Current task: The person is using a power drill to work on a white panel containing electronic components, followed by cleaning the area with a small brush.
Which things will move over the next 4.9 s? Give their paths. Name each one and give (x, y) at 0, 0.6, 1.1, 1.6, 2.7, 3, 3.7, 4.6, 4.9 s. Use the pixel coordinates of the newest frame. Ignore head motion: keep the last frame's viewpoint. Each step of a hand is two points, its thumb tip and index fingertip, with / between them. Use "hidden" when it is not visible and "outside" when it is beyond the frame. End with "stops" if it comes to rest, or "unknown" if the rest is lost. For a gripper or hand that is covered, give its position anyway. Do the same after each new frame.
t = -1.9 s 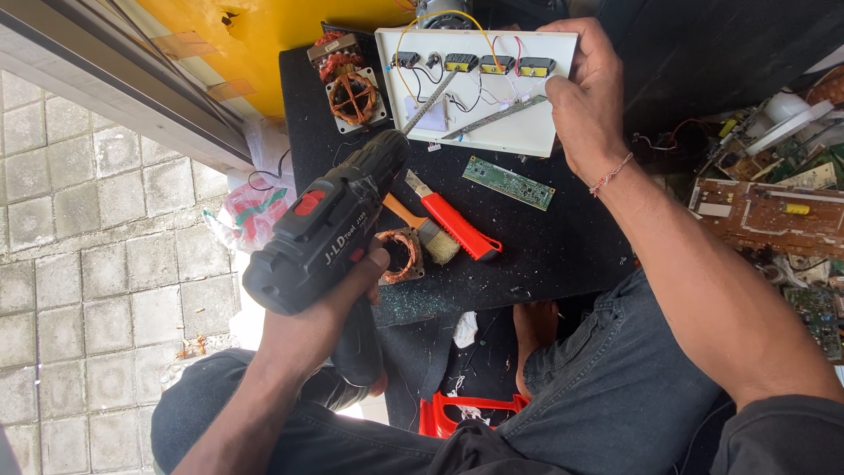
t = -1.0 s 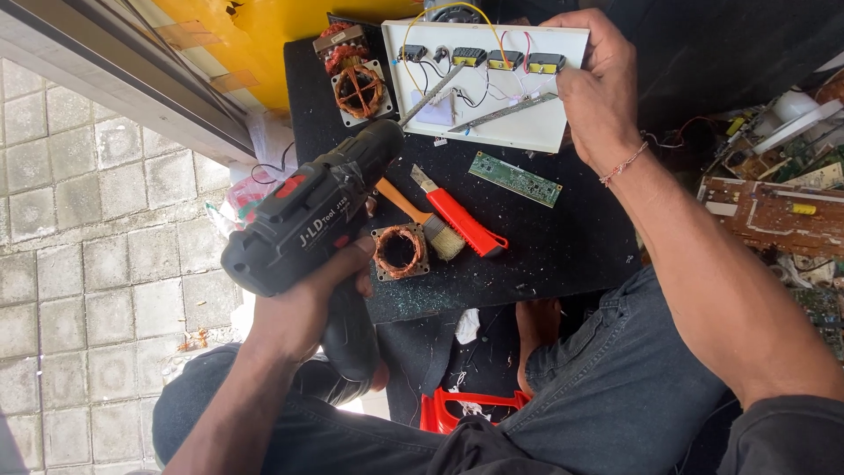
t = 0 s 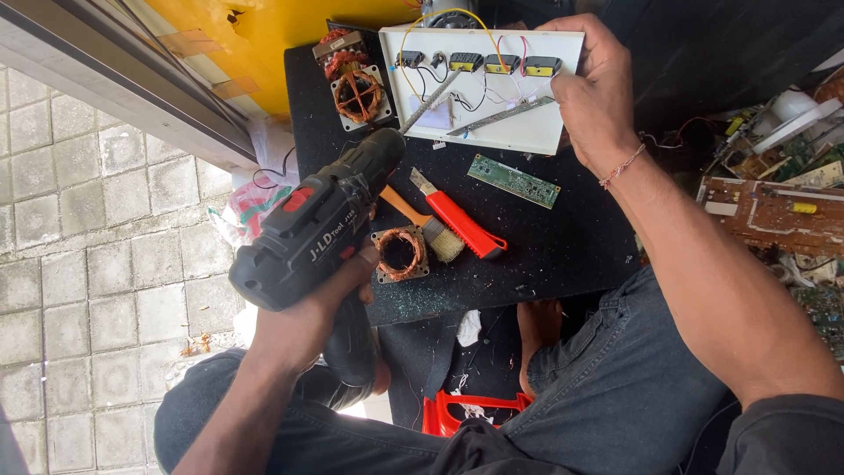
black cordless drill: (320, 227) (336, 243) (444, 303) (368, 238) (515, 298) (520, 293) (503, 293) stops
white panel with sockets and wires: (480, 90) (481, 87) (486, 87) (494, 90) (493, 96) (503, 90) (540, 80) (542, 85) (529, 89)
long narrow wired circuit board: (501, 116) (500, 114) (502, 113) (508, 114) (507, 113) (514, 106) (561, 94) (565, 100) (559, 106)
left hand: (373, 249)/(367, 266) (380, 275)/(367, 273) (435, 338)/(432, 266) (369, 268)/(341, 202) (474, 284)/(510, 245) (477, 289)/(513, 233) (371, 183)/(372, 171) (392, 154)/(394, 140) (419, 138)/(422, 136)
right hand: (560, 93)/(540, 40) (560, 92)/(542, 36) (564, 92)/(549, 36) (562, 92)/(560, 35) (564, 81)/(561, 40) (573, 75)/(572, 30) (632, 61)/(666, 39) (634, 63)/(654, 33) (622, 65)/(638, 25)

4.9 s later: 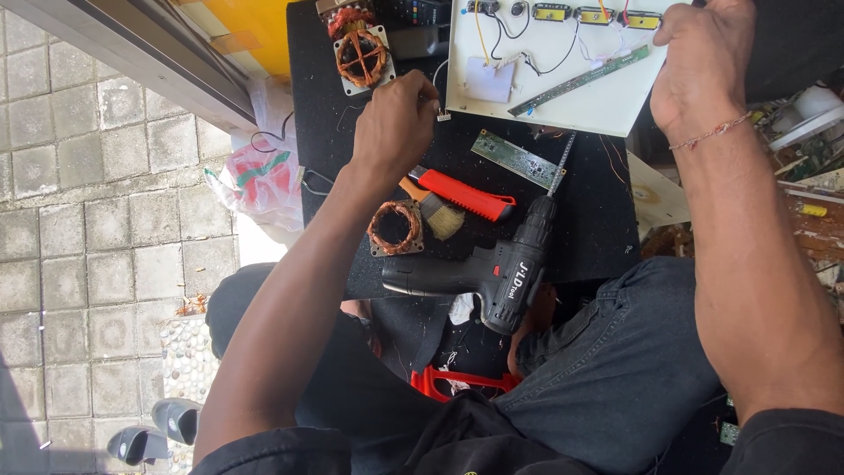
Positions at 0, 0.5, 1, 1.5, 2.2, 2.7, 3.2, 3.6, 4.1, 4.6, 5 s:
white panel with sockets and wires: (549, 59) (529, 73) (532, 70) (534, 73) (521, 74) (519, 75) (522, 74) (525, 73) (521, 72) (515, 81) (515, 82)
long narrow wired circuit board: (579, 80) (548, 97) stops
left hand: (427, 106)/(431, 103) (456, 119)/(433, 131) (454, 123)/(428, 118) (441, 140)/(433, 137) (492, 60)/(482, 41) (482, 55)/(480, 55) (481, 66)/(476, 80) (431, 113)/(438, 127) (499, 64)/(488, 58) (516, 58)/(506, 62) (507, 58)/(503, 76)
right hand: (652, 38)/outside (610, 61)/(612, 3) (613, 64)/(617, 20) (612, 63)/(613, 10) (606, 58)/(614, 35) (607, 61)/(619, 49) (608, 62)/(613, 41) (607, 63)/(611, 36) (607, 61)/(603, 40) (600, 66)/(597, 48) (602, 68)/(602, 51)

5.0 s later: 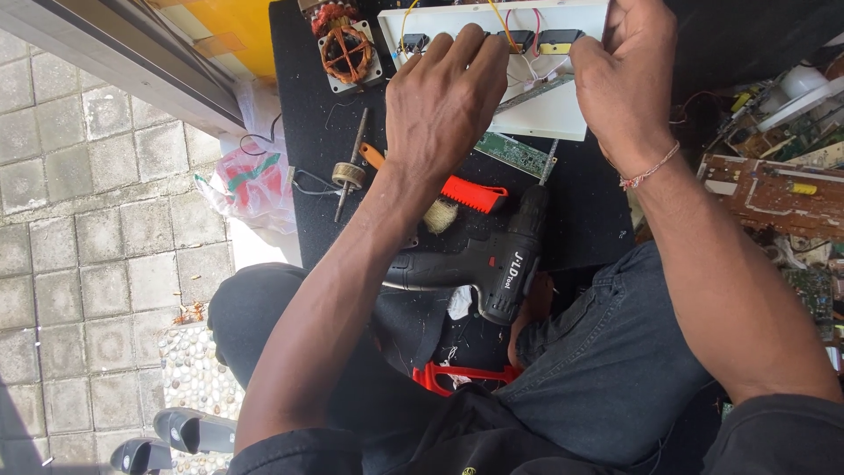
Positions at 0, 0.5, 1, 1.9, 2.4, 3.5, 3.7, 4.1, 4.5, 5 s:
left hand: (488, 49)/(485, 66) (503, 47)/(494, 53) (487, 52)/(488, 62) (479, 52)/(482, 60) (480, 72)/(480, 86) (456, 137)/(456, 127) (449, 141)/(444, 150) (414, 121)/(412, 135) (435, 133)/(443, 143) (441, 111)/(439, 118)
right hand: (584, 55)/(583, 37) (581, 53)/(581, 43) (581, 53)/(569, 32) (552, 46)/(557, 31) (563, 42)/(578, 40) (570, 41)/(612, 46) (573, 38)/(591, 21) (572, 38)/(615, 44) (575, 38)/(621, 45) (571, 41)/(627, 55)

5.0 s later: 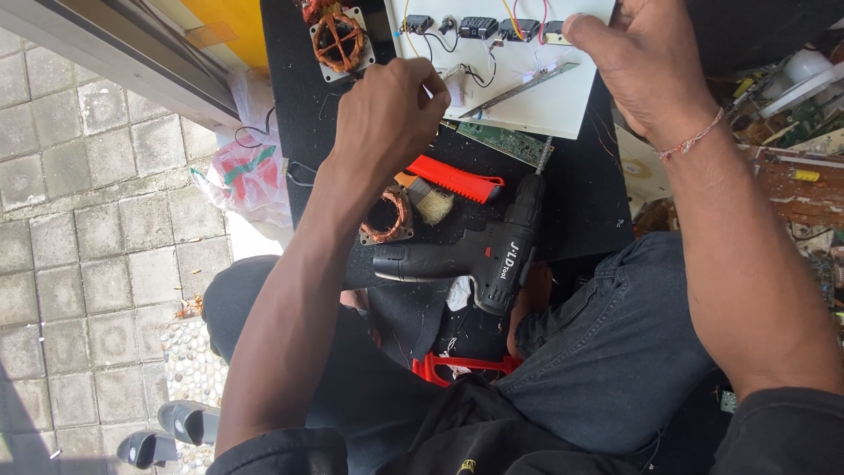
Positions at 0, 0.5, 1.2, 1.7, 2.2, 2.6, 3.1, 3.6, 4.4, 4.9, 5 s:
white panel with sockets and wires: (498, 62) (489, 64) (491, 63) (486, 67) (482, 69) (479, 70) (491, 61) (481, 67) (475, 75) (489, 70) (484, 71)
left hand: (435, 98)/(434, 106) (486, 56)/(458, 61) (462, 85)/(442, 98) (479, 95)/(444, 111) (511, 56)/(497, 76) (498, 59)/(494, 81) (491, 74)/(488, 91) (498, 111)/(481, 134) (507, 76)/(492, 89) (499, 80)/(485, 98) (488, 79)/(477, 97)
right hand: (568, 23)/(625, 38) (556, 32)/(585, 43) (562, 32)/(606, 40) (557, 28)/(572, 25) (556, 29)/(587, 37) (549, 28)/(578, 36) (564, 16)/(584, 20) (549, 25)/(566, 21) (542, 39)/(581, 59) (560, 18)/(571, 28) (554, 21)/(572, 35)

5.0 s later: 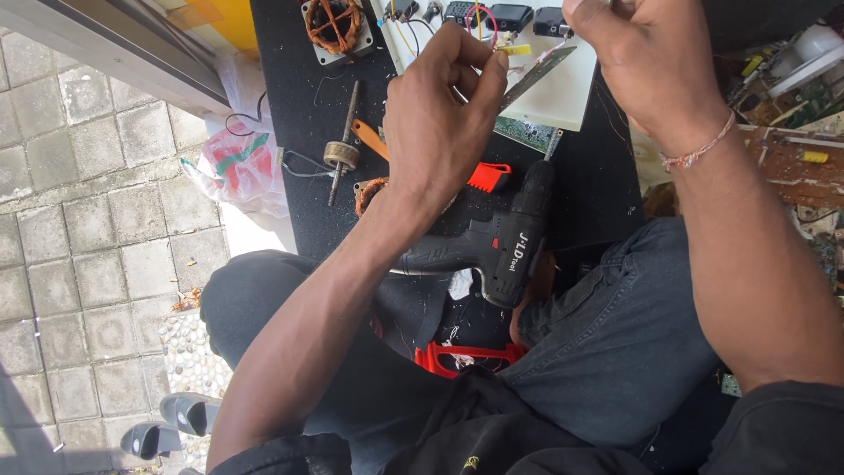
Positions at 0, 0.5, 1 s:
left hand: (498, 62)/(486, 82) (497, 73)/(491, 114) (537, 60)/(508, 64)
right hand: outside/(587, 12) (564, 7)/(595, 28) (550, 18)/(608, 47)

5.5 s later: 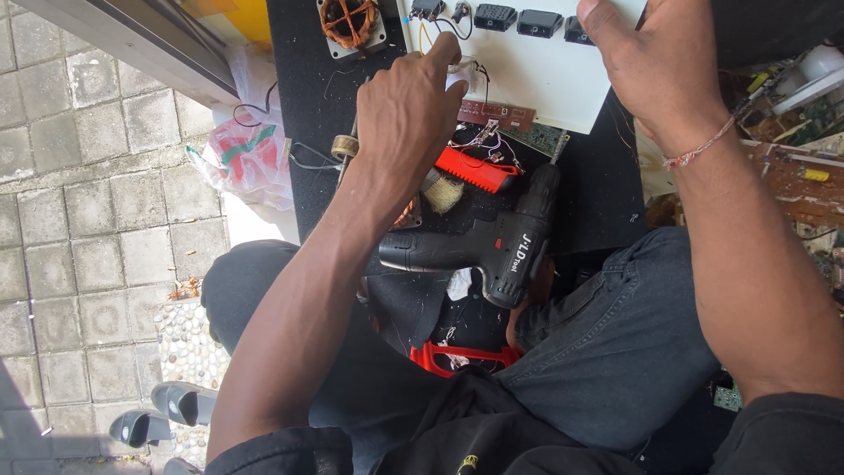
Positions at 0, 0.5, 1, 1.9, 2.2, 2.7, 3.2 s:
left hand: (459, 83)/(445, 58) (445, 63)/(447, 62) (431, 64)/(442, 33) (431, 64)/(436, 61) (440, 58)/(431, 58) (436, 53)/(433, 31) (435, 48)/(442, 34)

